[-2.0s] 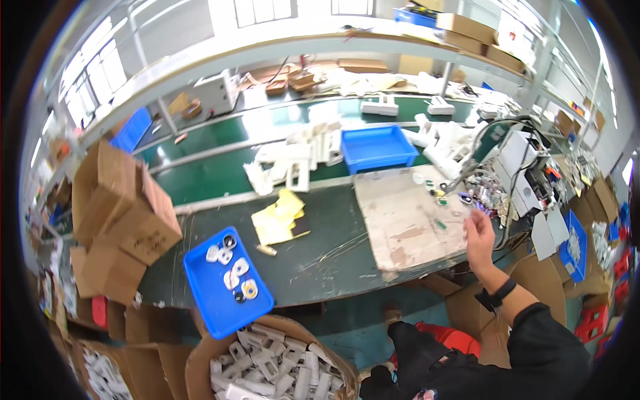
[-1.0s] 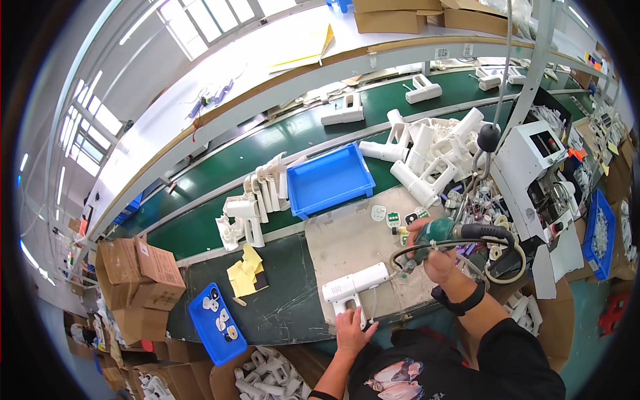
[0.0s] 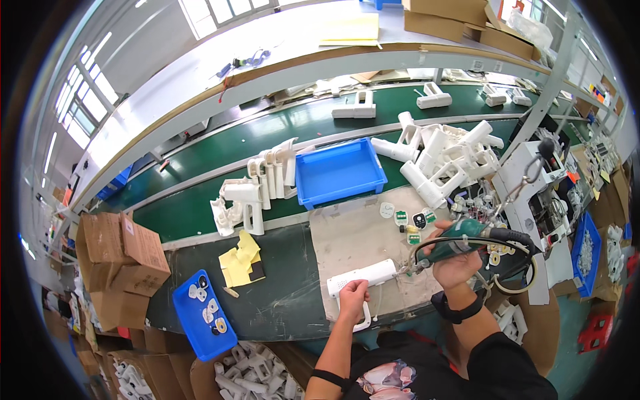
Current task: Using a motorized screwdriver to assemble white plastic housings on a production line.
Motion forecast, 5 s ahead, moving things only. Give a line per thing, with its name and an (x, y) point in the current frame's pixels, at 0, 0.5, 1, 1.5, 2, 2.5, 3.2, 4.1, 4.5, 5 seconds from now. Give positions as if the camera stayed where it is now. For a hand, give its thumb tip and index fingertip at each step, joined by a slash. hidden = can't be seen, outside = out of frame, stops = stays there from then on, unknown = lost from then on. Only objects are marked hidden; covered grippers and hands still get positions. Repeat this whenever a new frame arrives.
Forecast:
green motorized screwdriver: (458, 238) (448, 241) (436, 243) (421, 240) (422, 231) (432, 242) (452, 261) (436, 267) (439, 262) (437, 261)
left hand: (366, 283)/(367, 282) (373, 289)/(363, 275) (368, 292)/(366, 278) (369, 293)/(367, 280) (369, 293)/(367, 281) (370, 292)/(366, 279) (390, 285)/(389, 282) (353, 304)/(341, 316) stops
right hand: (479, 240)/(442, 225) (432, 256)/(428, 232) (430, 259)/(424, 238) (410, 255)/(410, 242) (406, 247)/(408, 235) (420, 258)/(416, 239) (447, 283)/(435, 260) (419, 283)/(419, 266) (423, 279)/(421, 261) (419, 277)/(421, 263)

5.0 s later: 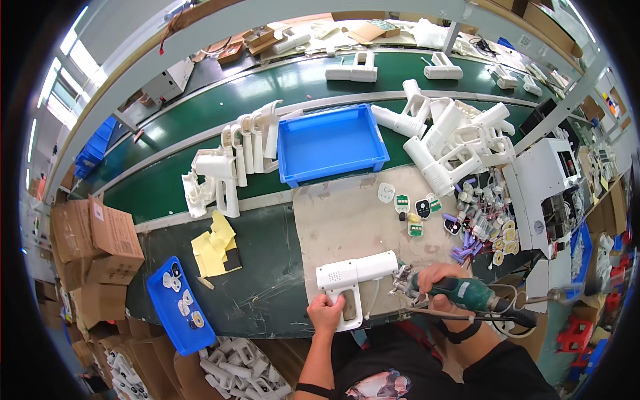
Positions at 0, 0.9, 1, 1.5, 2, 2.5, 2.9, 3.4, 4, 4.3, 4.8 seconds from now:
green motorized screwdriver: (461, 290) (460, 291) (459, 299) (464, 300) (469, 297) (483, 309) (486, 310) (420, 278) (395, 273) (398, 263) (427, 277)
left hand: (341, 296)/(329, 308) (381, 280)/(375, 265) (381, 280)/(375, 265) (382, 280)/(376, 264) (383, 280)/(378, 265) (381, 282)/(375, 266) (382, 283)/(378, 274) (334, 292)/(330, 305) (345, 297)/(333, 309) (346, 297)/(335, 308) (348, 294)/(337, 296)
right hand: (431, 299)/(433, 280) (425, 301)/(429, 282) (420, 305)/(424, 282) (430, 309)/(433, 281) (438, 310)/(437, 282) (445, 325)/(452, 288) (455, 338)/(450, 292) (382, 293)/(378, 262) (351, 285)/(358, 265) (361, 275)/(366, 259) (392, 293)/(389, 262)

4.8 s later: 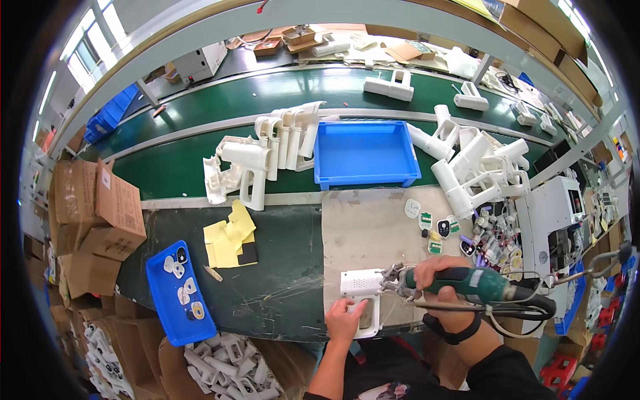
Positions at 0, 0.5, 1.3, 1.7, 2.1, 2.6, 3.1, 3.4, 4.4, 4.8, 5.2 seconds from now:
green motorized screwdriver: (470, 283) (486, 314) (446, 334) (461, 308) (466, 311) (476, 316) (438, 289) (418, 279) (408, 276) (451, 291) (448, 310)
white plastic gun-shaped housing: (368, 286) (374, 284) (374, 287) (382, 278) stops
left hand: (365, 303)/(353, 304) (365, 294)/(363, 290) (360, 309)/(346, 318) (373, 301)/(361, 312) (374, 302)/(362, 308) (367, 295)/(365, 289) (361, 296)/(360, 306) (375, 297)/(361, 309) (377, 298)/(363, 308) (369, 293)/(358, 291) (354, 298)/(355, 300)
right hand: (439, 296)/(437, 268) (461, 333)/(449, 296) (408, 341)/(415, 314) (428, 317)/(432, 292) (431, 322)/(434, 298) (453, 336)/(440, 298) (409, 305)/(400, 273) (387, 293)/(383, 266) (368, 289)/(373, 272) (422, 308)/(413, 271) (420, 332)/(409, 293)

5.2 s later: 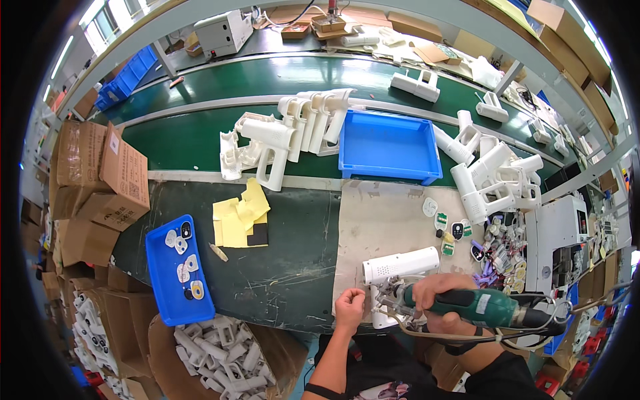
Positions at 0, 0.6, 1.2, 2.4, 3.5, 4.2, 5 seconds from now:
green motorized screwdriver: (478, 305) (437, 313) (478, 314) (461, 319) (499, 346) (498, 351) (483, 365)
left hand: (363, 292)/(364, 294) (373, 300)/(367, 300) (371, 292)/(369, 287) (381, 302)/(373, 306) (385, 310)/(384, 306) (380, 307)/(365, 316) (381, 307)/(366, 315)
right hand: (450, 326)/(440, 287) (398, 323)/(399, 295) (448, 332)/(441, 293) (424, 326)/(430, 298) (480, 363)/(474, 325) (473, 361)/(477, 330) (450, 373)/(462, 344)

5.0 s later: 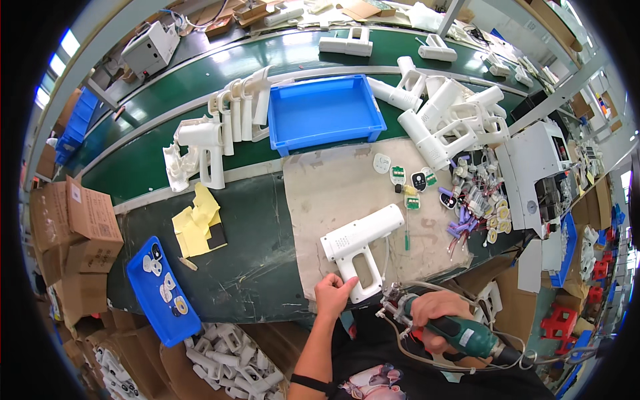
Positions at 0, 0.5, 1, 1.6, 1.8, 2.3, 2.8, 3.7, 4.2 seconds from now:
green motorized screwdriver: (464, 335) (477, 353) (423, 353) (423, 363) (458, 365) (510, 354) (541, 288) (542, 215) (542, 215)
white plastic gun-shaped housing: (360, 238) (362, 238) (363, 238) (365, 237) (363, 237) (362, 239) (363, 237) (400, 242) (400, 242)
left hand: (355, 279)/(342, 290) (361, 292)/(361, 288) (360, 287)/(348, 295) (360, 288)/(350, 290) (353, 297)/(348, 292) (367, 285)/(366, 279) (373, 272)/(370, 268) (476, 291)/(483, 280) (374, 335)/(413, 318)
right hand: (428, 347)/(434, 312) (447, 371)/(445, 321) (393, 356)/(396, 324) (399, 367)/(400, 336) (435, 375)/(433, 331) (467, 359)/(459, 312) (463, 293)/(466, 258) (455, 268)/(447, 267) (560, 241)/(560, 236)

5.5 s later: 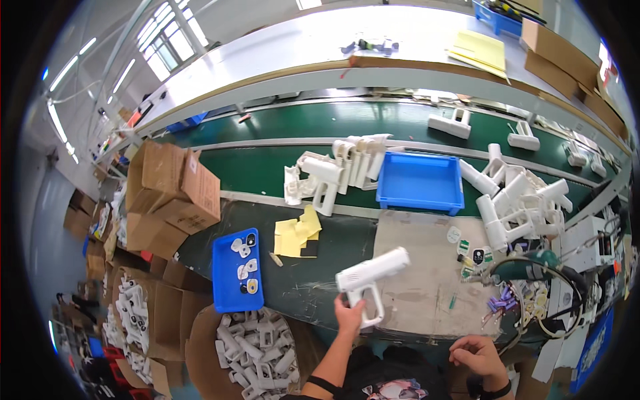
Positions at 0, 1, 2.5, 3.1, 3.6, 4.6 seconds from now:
green motorized screwdriver: (527, 267) (527, 267) (527, 267) (538, 259) (536, 281) (521, 268)
white plastic gun-shaped housing: (370, 276) (282, 246) stops
white plastic gun-shaped housing: hidden hidden (212, 325) (393, 282) (398, 286) (400, 290)
left hand: (363, 301)/(343, 293) (265, 354)/(266, 354) (201, 341)/(186, 327) (425, 309)/(430, 294) (412, 304)/(418, 282) (411, 289)/(409, 288)
right hand: (456, 352)/(453, 348) (392, 354)/(392, 352) (362, 333)/(370, 334) (503, 260)/(529, 248) (483, 284)/(495, 269) (535, 295)/(506, 261)

